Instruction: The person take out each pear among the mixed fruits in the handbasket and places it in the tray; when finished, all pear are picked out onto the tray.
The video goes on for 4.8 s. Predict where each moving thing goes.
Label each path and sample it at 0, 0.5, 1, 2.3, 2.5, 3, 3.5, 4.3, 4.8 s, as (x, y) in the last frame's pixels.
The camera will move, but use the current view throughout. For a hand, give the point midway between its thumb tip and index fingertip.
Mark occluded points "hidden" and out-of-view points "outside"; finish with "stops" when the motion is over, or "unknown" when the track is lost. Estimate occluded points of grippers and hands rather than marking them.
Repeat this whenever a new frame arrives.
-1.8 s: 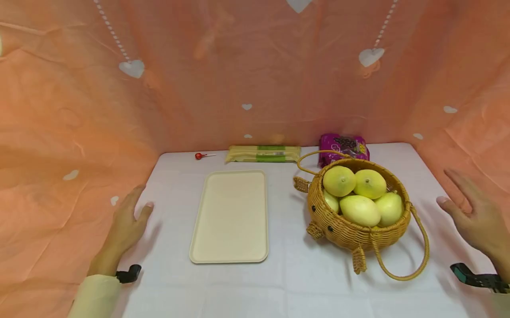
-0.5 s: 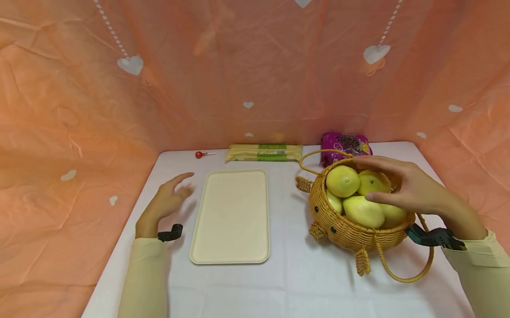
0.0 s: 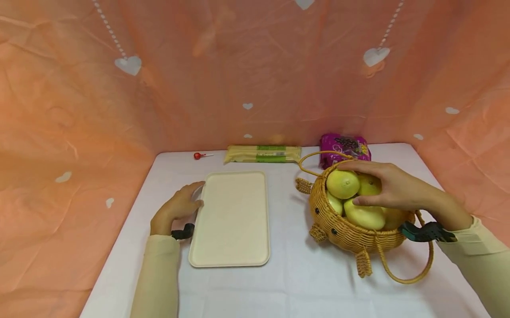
pale yellow-green pear: (343, 183) (350, 180) (365, 190) (236, 172) (228, 171) (219, 160) (222, 171) (217, 181) (217, 181)
right hand: (341, 187) (348, 183) (361, 192) (230, 172) (222, 169) (213, 159) (216, 168) (212, 177) (220, 180)

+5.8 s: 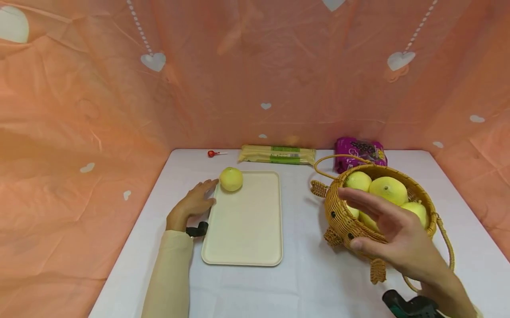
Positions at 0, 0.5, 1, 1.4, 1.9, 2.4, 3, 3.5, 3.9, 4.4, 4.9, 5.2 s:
pale yellow-green pear: (388, 191) (388, 191) (388, 191) (388, 191) (387, 193) (407, 185) (378, 190) (326, 183) (291, 174) (264, 175) (260, 173) (259, 174)
right hand: (346, 218) (420, 207) (409, 190) (392, 187) (382, 192) (405, 181) (379, 190) (326, 180) (288, 170) (260, 170) (255, 168) (254, 168)

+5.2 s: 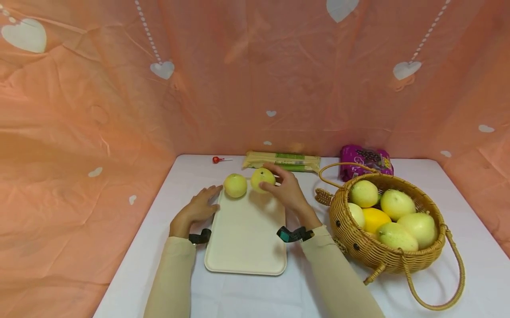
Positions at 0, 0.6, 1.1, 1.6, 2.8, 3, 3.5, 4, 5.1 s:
pale yellow-green pear: (398, 238) (398, 238) (398, 238) (398, 238) (398, 238) (398, 238) (398, 238) (398, 237) (389, 227)
right hand: (258, 175) (256, 178) (256, 176) (253, 184) (402, 222) (400, 220) (384, 228) (387, 236) (376, 226)

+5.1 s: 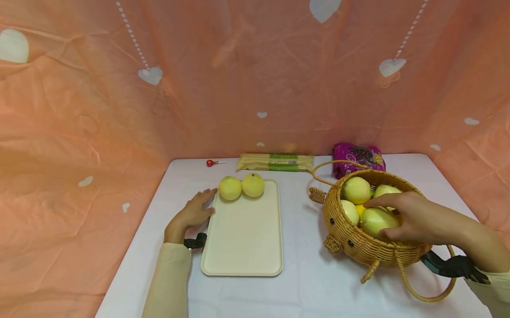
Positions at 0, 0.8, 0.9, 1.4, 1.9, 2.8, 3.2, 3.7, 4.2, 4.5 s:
pale yellow-green pear: (380, 223) (347, 192) (335, 191) (266, 194) (225, 190) (227, 209) stops
right hand: (369, 221) (346, 193) (334, 192) (264, 193) (224, 188) (223, 205) (224, 203) (225, 203) (237, 213) (267, 230)

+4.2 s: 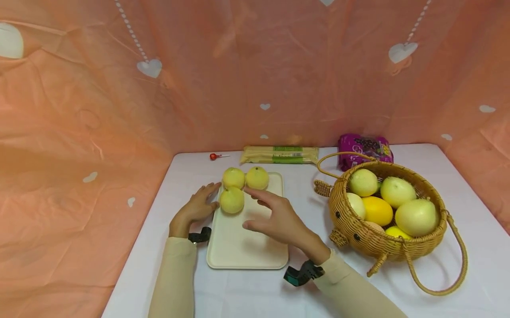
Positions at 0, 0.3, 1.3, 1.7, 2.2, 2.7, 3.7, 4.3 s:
pale yellow-green pear: (416, 217) (416, 217) (416, 217) (412, 217) (409, 218) (400, 215) (357, 186) (290, 177)
right hand: (240, 208) (271, 226) (395, 209) (397, 217) (403, 222) (391, 217) (354, 186) (284, 177)

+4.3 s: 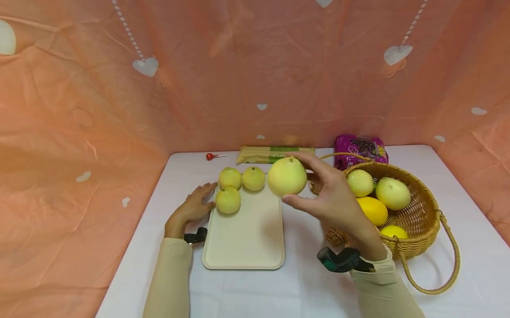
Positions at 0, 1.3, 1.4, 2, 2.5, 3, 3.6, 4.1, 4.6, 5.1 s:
pale yellow-green pear: (287, 177) (253, 196) stops
right hand: (281, 177) (248, 195) (248, 197) (247, 199) (248, 197) (307, 219) (387, 212) (365, 202) (345, 209) (344, 212)

